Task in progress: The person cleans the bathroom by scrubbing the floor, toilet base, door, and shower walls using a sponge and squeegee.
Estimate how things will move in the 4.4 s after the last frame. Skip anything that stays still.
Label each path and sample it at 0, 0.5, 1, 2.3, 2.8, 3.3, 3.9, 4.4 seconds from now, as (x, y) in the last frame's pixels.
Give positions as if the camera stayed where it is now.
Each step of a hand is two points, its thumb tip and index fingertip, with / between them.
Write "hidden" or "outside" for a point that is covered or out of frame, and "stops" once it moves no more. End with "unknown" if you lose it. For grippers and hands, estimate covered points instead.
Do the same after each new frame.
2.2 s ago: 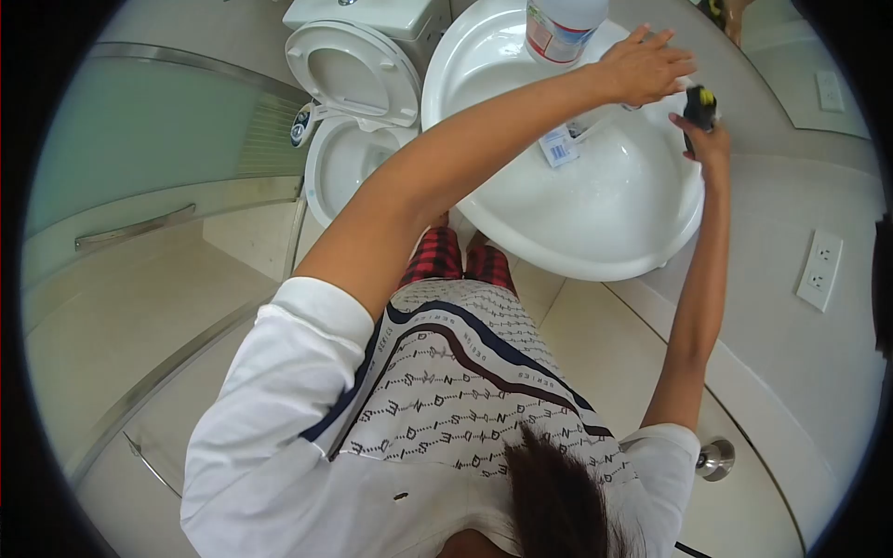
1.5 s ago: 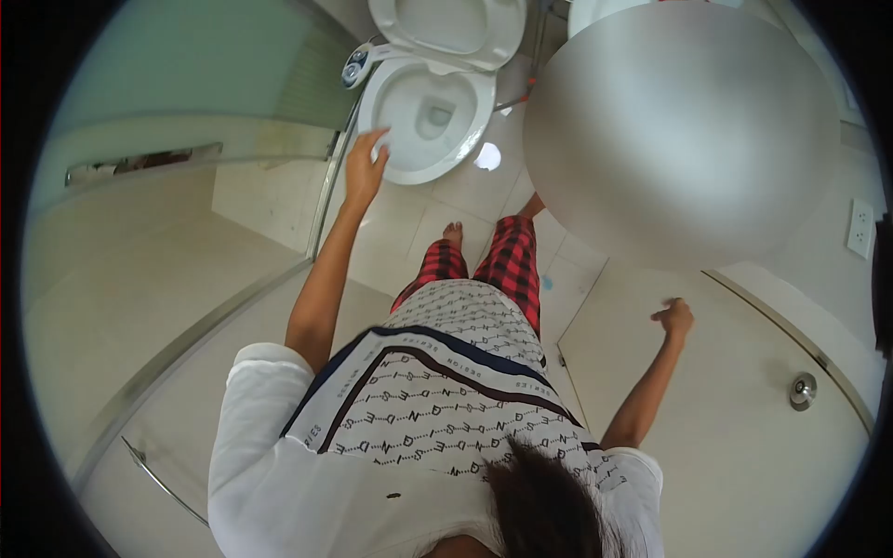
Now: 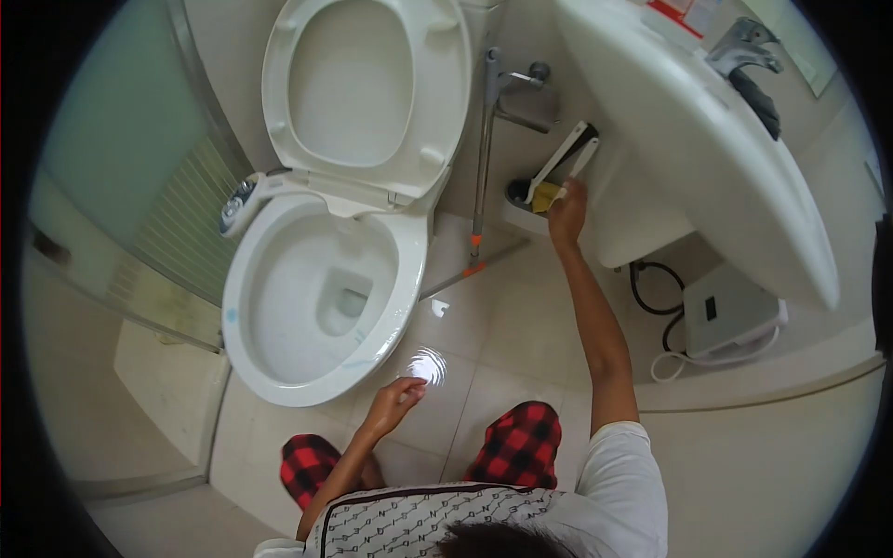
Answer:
yellow sponge: (546, 197) (546, 196) (555, 318) (518, 476) (559, 500) (478, 385) (412, 384) (402, 416)
left hand: (427, 402)/(429, 388) (415, 410)/(416, 400) (440, 404)/(445, 392) (469, 414)/(465, 401) (473, 400)/(465, 383) (470, 401)/(462, 381) (402, 413)/(397, 395) (384, 420)/(374, 403)
right hand: (558, 202)/(565, 182) (565, 190)/(563, 187) (575, 330)/(579, 322) (527, 482)/(544, 482) (553, 493)/(564, 498) (474, 387)/(486, 371) (411, 390)/(406, 376) (407, 419)/(399, 408)

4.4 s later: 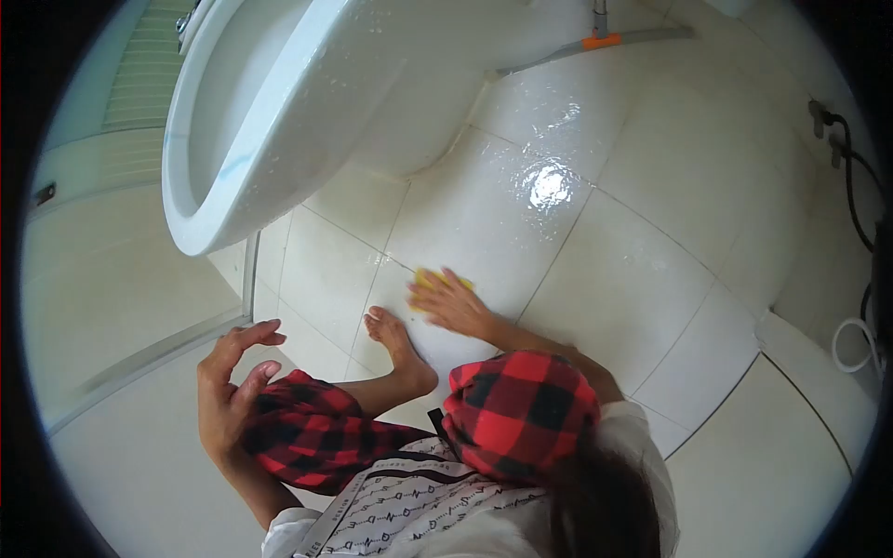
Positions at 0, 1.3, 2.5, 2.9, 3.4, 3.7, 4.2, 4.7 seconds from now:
yellow sponge: (438, 290) (731, 147) (689, 42) (714, 68) outside (495, 94) (590, 30) (699, 47)
gray and orange floor squeegee: (600, 31) (593, 0) (550, 3) outside outside outside outside outside
left hand: (277, 368)/(268, 327) outside outside outside outside unknown
right hand: (443, 297)/(431, 279) (715, 147)/(732, 133) (652, 24)/(693, 25) (687, 52)/(720, 52) outside (486, 126)/(480, 91) (579, 45)/(580, 20) (691, 47)/(688, 30)

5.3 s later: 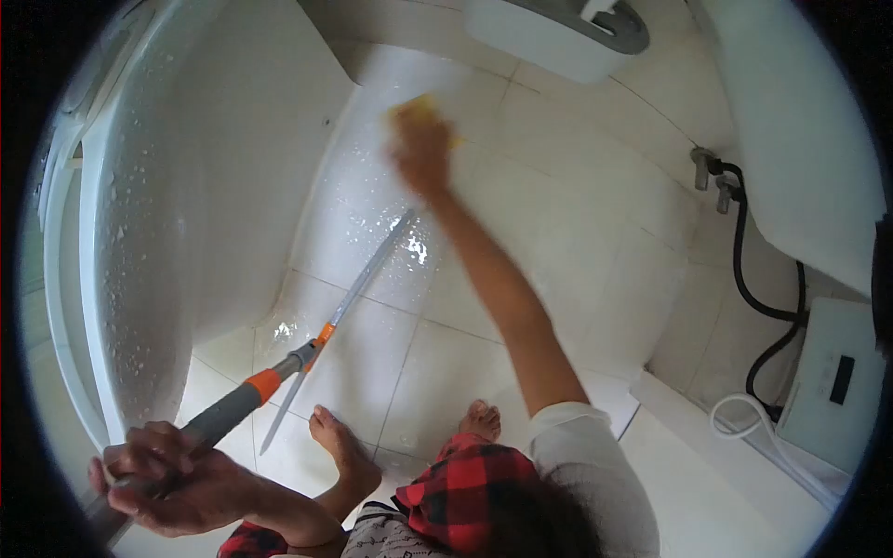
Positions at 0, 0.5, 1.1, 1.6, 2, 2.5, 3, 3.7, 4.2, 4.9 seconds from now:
yellow sponge: (420, 121) (579, 141) (232, 187) (280, 33) (233, 182) (264, 219) (241, 256) (297, 309) (363, 325) (561, 129)
gray and orange floor squeegee: (262, 385) (222, 467) (205, 498) (196, 471) (196, 477) (199, 500) (198, 502) (192, 499) stops
right hand: (390, 150)/(405, 113) (551, 137)/(576, 118) (211, 215)/(227, 174) (256, 57)/(283, 17) (219, 200)/(234, 163) (242, 245)/(261, 200) (211, 298)/(247, 249) (311, 327)/(290, 310) (372, 353)/(350, 321) (545, 142)/(566, 113)

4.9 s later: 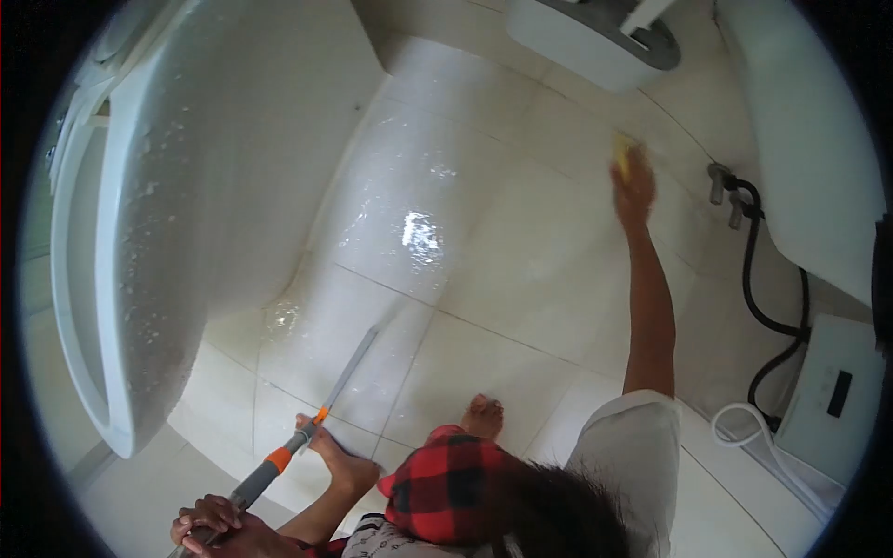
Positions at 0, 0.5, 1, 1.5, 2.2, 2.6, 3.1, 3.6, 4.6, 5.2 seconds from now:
yellow sponge: (625, 158) (591, 188) (668, 292) (574, 462) (721, 280) (721, 275) (648, 556) (641, 473) hidden outside
gray and orange floor squeegee: (278, 459) (442, 380) (441, 176) (420, 151) (435, 182) stops
left hand: (185, 540)/(183, 516) (299, 368)/(313, 345) outside/(395, 16) (415, 15)/outside (501, 274)/(519, 239) (487, 317)/(528, 253) (635, 447)/(680, 445) (733, 508)/(760, 502) (685, 526)/(703, 556) (681, 530)/outside
right hand: (614, 166)/(630, 146) (570, 203)/(591, 173) (644, 293)/(665, 279) (568, 462)/(581, 455) (707, 290)/(722, 271) (710, 281)/(723, 264) outside/(654, 548) (636, 471)/(652, 458) unknown

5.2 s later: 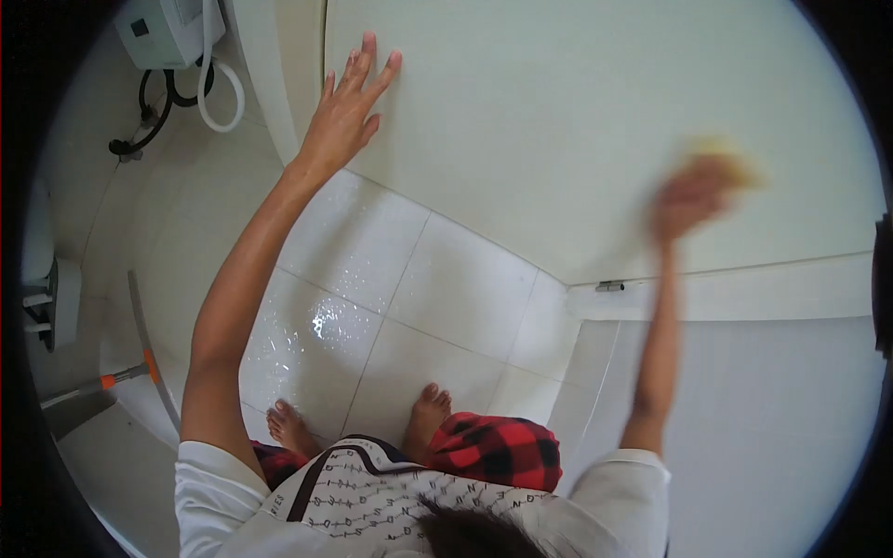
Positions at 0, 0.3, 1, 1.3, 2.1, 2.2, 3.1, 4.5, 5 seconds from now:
yellow sponge: (716, 166) (748, 235) (359, 226) (560, 307) (666, 357) (752, 378) (588, 426) hidden hidden
left hand: (371, 106)/(406, 53) (369, 112)/(406, 60) (414, 124)/(440, 88) (438, 198)/(470, 196) (662, 301)/(666, 306) (660, 286)/(669, 289) (652, 317)/(655, 321) (641, 379)/(680, 374) (680, 464)/(741, 452)
right hand: (683, 183)/(704, 166) (724, 238)/(750, 225) (369, 251)/(368, 232) (525, 311)/(544, 300) (654, 365)/(659, 346) (736, 378)/(754, 355) (572, 435)/(586, 421) unknown

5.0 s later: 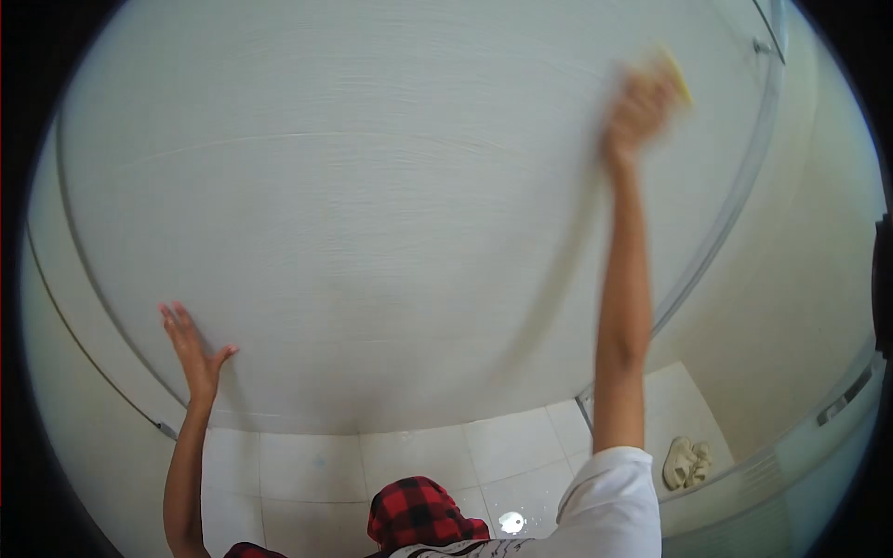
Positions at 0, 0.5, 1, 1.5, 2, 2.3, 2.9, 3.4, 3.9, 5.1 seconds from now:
yellow sponge: (663, 80) (715, 222) (667, 216) (661, 277) (623, 332) (624, 320) (605, 379) (559, 406) (576, 387) (570, 284)
left hand: (231, 348)/(175, 302) (231, 349)/(203, 291) (229, 351)/(197, 293) (243, 349)/(204, 295) (249, 348)/(209, 294) (226, 348)/(199, 306) (223, 348)/(195, 304) (212, 341)/(198, 304) (209, 338)/(200, 305) (240, 353)/(204, 308)
right hand: (630, 114)/(666, 108) (707, 188)/(721, 189) (639, 228)/(667, 215) (635, 284)/(665, 277) (595, 340)/(621, 329) (596, 336)/(623, 314) (596, 373)/(609, 378) (556, 400)/(561, 406) (578, 387)/(591, 387) (515, 315)/(571, 279)

